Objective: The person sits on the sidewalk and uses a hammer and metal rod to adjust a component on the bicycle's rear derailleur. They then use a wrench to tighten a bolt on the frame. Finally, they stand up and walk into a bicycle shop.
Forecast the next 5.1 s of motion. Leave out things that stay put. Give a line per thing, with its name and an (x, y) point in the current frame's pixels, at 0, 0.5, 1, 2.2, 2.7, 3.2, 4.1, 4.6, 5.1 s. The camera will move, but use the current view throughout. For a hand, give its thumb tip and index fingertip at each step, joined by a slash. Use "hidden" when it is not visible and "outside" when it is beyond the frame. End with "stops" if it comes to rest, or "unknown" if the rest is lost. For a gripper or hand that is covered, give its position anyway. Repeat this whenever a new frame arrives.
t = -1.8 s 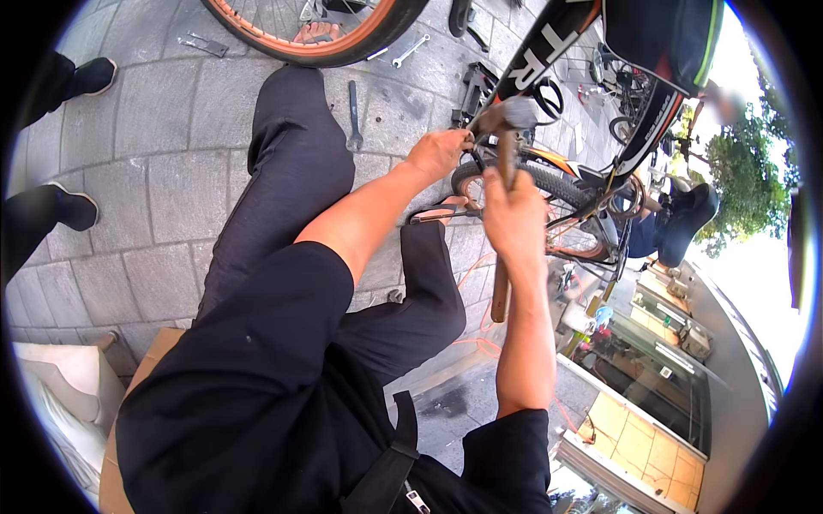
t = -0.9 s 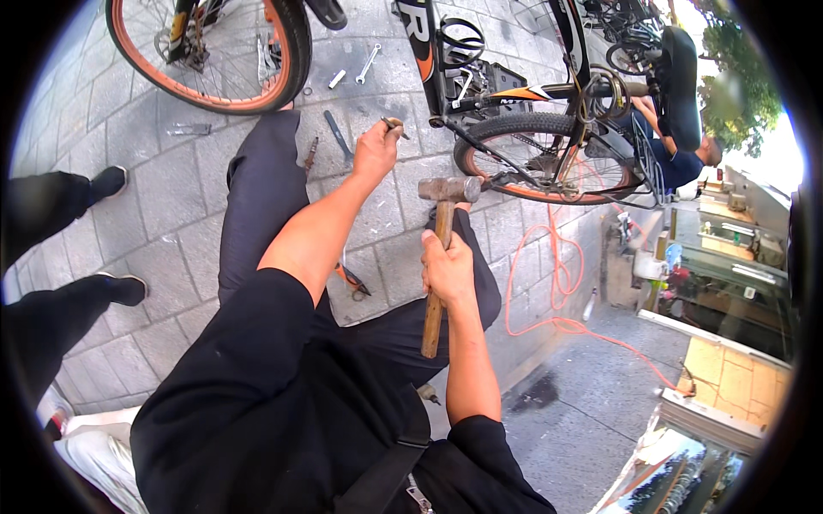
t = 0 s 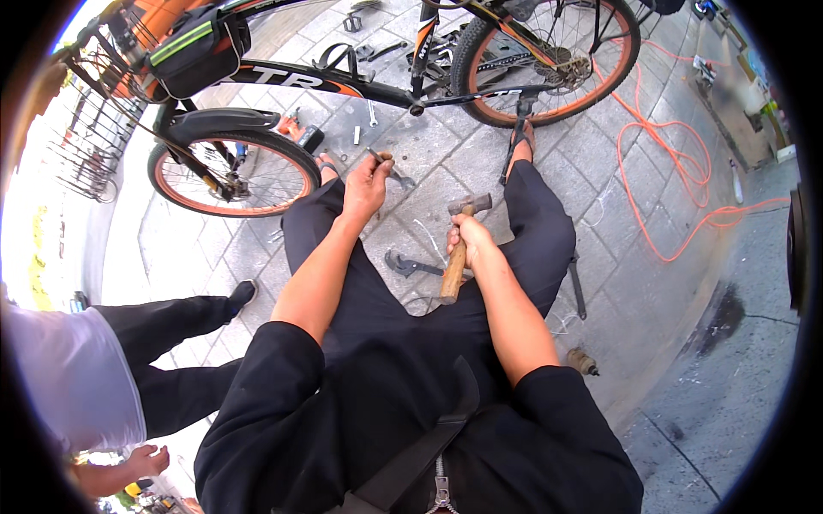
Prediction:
wooden-handled hammer: (460, 239) (448, 228) (458, 230) (524, 210) (511, 185) (532, 146) (511, 196) (493, 208) (493, 241)
thin metal rod: (381, 159) (383, 160) (422, 176) hidden hidden hidden (304, 187) (436, 128) (463, 119)
left hand: (388, 165)/(389, 159) (396, 169)/(394, 161) (426, 182)/(431, 173) (387, 267)/(391, 271) (423, 253)/(424, 260) (433, 270)/(435, 274) (322, 210)/(308, 180) (443, 146)/(450, 139) (468, 120)/(477, 129)
right hand: (454, 217)/(453, 224) (445, 209)/(443, 212) (452, 213)/(450, 218) (512, 194)/(507, 201) (495, 179)/(492, 184) (515, 143)/(520, 148) (493, 187)/(502, 193) (478, 202)/(482, 204) (486, 237)/(484, 243)

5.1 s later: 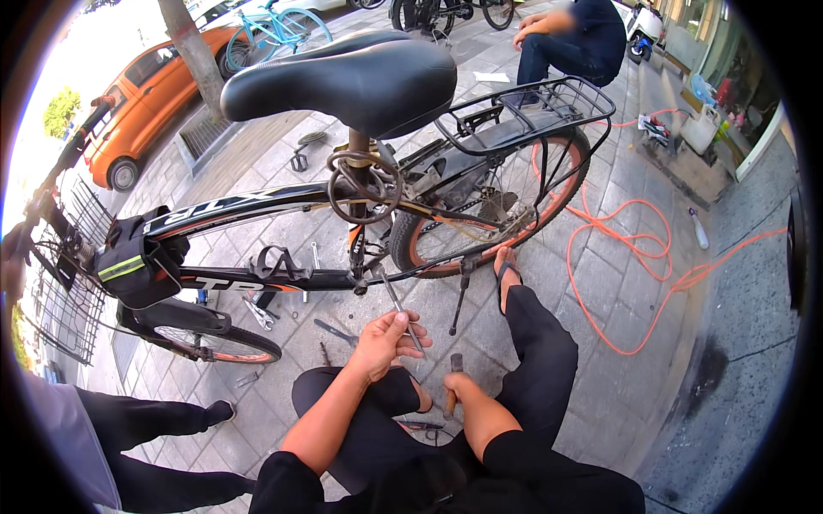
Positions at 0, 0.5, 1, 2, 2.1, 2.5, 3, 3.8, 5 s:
wooden-handled hammer: (453, 382) (453, 392) (458, 400) (460, 385) (459, 373) (475, 336) (471, 336) (491, 338) (489, 335)
thin metal rod: (401, 312) (395, 325) (410, 319) (410, 298) (410, 296) (410, 291) (412, 291) (420, 294) (425, 285)
left hand: (405, 315)/(416, 318) (396, 320)/(400, 320) (409, 310)/(417, 316) (409, 290)/(413, 296) (408, 288)/(412, 293) (407, 283)/(412, 287) (409, 284)/(413, 287) (418, 285)/(424, 291) (415, 275)/(420, 277)
right hand: (445, 380)/(444, 384) (448, 392)/(446, 394) (448, 391)/(448, 398) (452, 370)/(451, 379) (456, 354)/(452, 363) (483, 316)/(471, 328) (484, 304)/(479, 321) (493, 314)/(488, 330) (491, 308)/(487, 326)

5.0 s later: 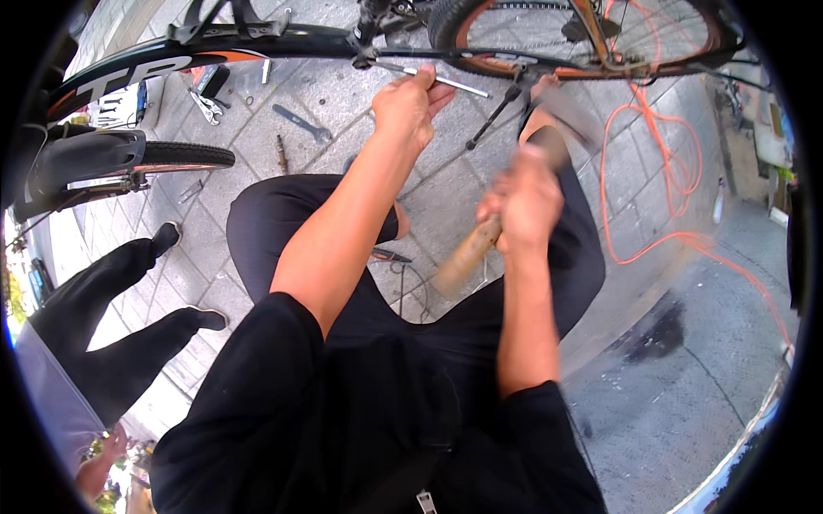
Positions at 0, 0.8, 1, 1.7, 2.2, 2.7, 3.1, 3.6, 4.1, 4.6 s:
wooden-handled hammer: (517, 186) (550, 198) (547, 198) (502, 195) (517, 198) (543, 194) (512, 189) (586, 206) (540, 193) (535, 195)
thin metal rod: (431, 78) (432, 86) (430, 85) (430, 81) (414, 85) (428, 77) (431, 77) (430, 68) (427, 86) (434, 84)
left hand: (420, 60)/(426, 65) (429, 73)/(436, 84) (428, 71)/(433, 82) (428, 69)/(431, 76) (414, 74)/(422, 80) (426, 64)/(432, 73) (428, 66)/(436, 74) (416, 57)/(427, 62) (421, 74)/(432, 81) (431, 71)/(439, 81)
right hand: (532, 150)/(517, 171) (569, 170)/(547, 184) (562, 168)/(541, 183) (514, 162)/(500, 183) (526, 158)/(517, 176) (556, 158)/(540, 175) (518, 154)/(506, 175) (598, 169)/(575, 179) (552, 155)/(539, 177) (543, 160)/(532, 178)

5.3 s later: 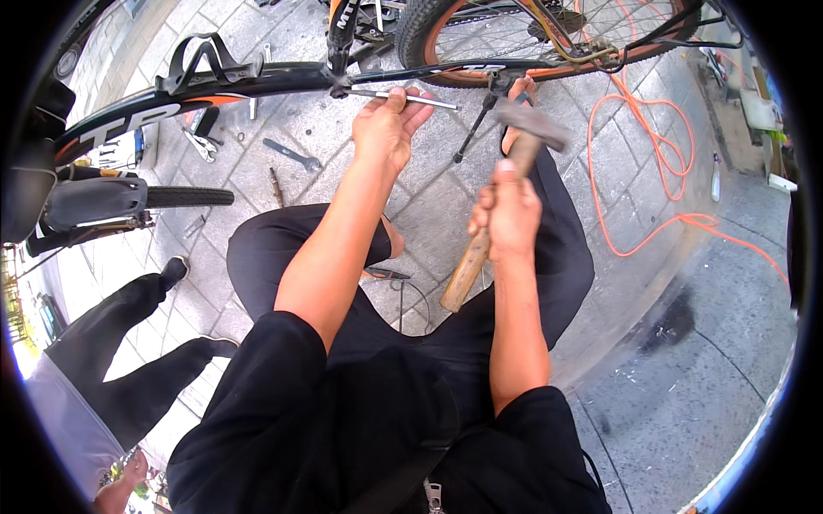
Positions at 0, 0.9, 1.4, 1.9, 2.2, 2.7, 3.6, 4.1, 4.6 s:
wooden-handled hammer: (502, 199) (498, 204) (498, 204) (479, 192) (536, 203) (521, 195) (483, 189) (501, 194) (521, 198)
left hand: (400, 88)/(409, 89) (399, 87)/(408, 92) (403, 87)/(412, 91) (397, 85)/(407, 88) (393, 79)/(403, 79) (388, 80)/(400, 84) (391, 83)/(406, 86) (380, 84)/(394, 84) (383, 81)/(399, 83)
right hand: (516, 163)/(503, 183) (500, 171)/(494, 191) (499, 170)/(492, 191) (482, 158)/(475, 179) (532, 159)/(518, 175) (528, 154)/(520, 173) (478, 156)/(476, 179) (503, 155)/(499, 177) (526, 160)/(519, 179)

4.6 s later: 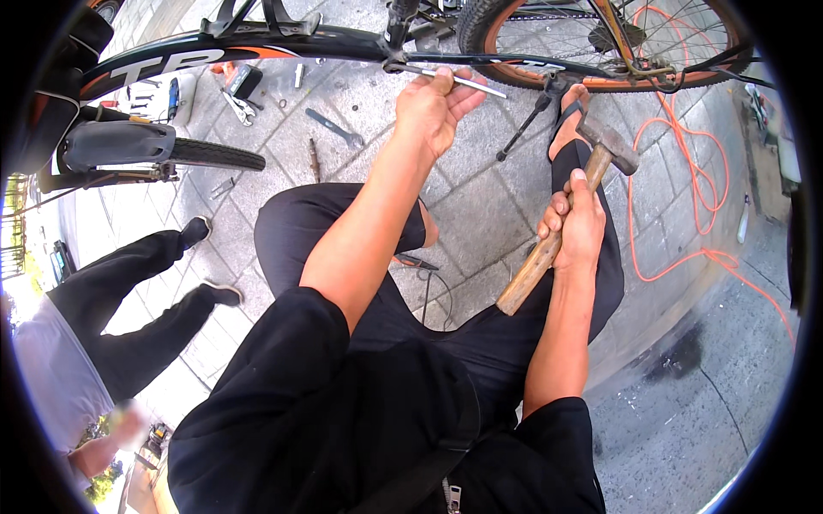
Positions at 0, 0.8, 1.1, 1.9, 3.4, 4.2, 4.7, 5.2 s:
wooden-handled hammer: (570, 209) (537, 179) (633, 215) (567, 207) (575, 192) (552, 183) (551, 184) (597, 147)
thin metal rod: (454, 81) (454, 71) (453, 67) (447, 69) (433, 60) (450, 61) (447, 62) (436, 55)
left hand: (444, 68)/(460, 73) (436, 59)/(453, 62) (435, 56)/(452, 58) (440, 57)/(455, 61) (422, 50)/(438, 53) (432, 50)/(452, 53) (433, 51)/(452, 55) (420, 45)/(436, 46)
right hand: (580, 172)/(570, 190) (535, 152)/(532, 176) (639, 169)/(614, 193) (570, 181)/(562, 202) (568, 167)/(567, 190) (543, 167)/(538, 183) (540, 166)/(535, 183) (609, 129)/(583, 145)

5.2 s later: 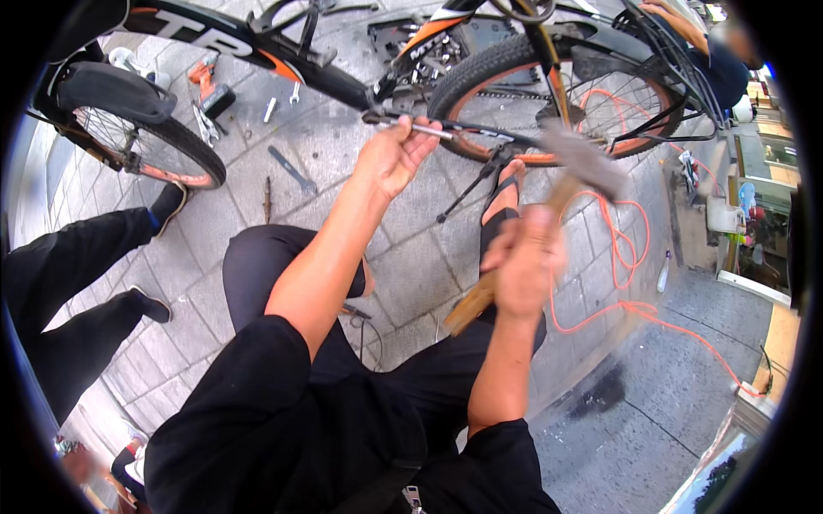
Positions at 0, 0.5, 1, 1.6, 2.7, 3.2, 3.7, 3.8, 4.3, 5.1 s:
wooden-handled hammer: (540, 225) (498, 259) (494, 258) (480, 242) (488, 256) (482, 259) (479, 250) (476, 247) (467, 227) (612, 259)
left hand: (404, 115)/(417, 119) (405, 128)/(419, 134) (409, 125)/(423, 131) (400, 118)/(416, 122) (401, 129)/(417, 129) (400, 117)/(419, 119) (399, 116)/(419, 118) (398, 116)/(418, 117) (397, 114)/(417, 117) (388, 109)/(403, 110)
right hand: (551, 212)/(528, 222) (502, 234)/(490, 252) (500, 234)/(486, 253) (477, 218)/(470, 236) (487, 238)/(480, 259) (477, 243)/(470, 258) (471, 232)/(466, 248) (467, 230)/(465, 249) (455, 212)/(452, 228) (562, 213)/(534, 233)

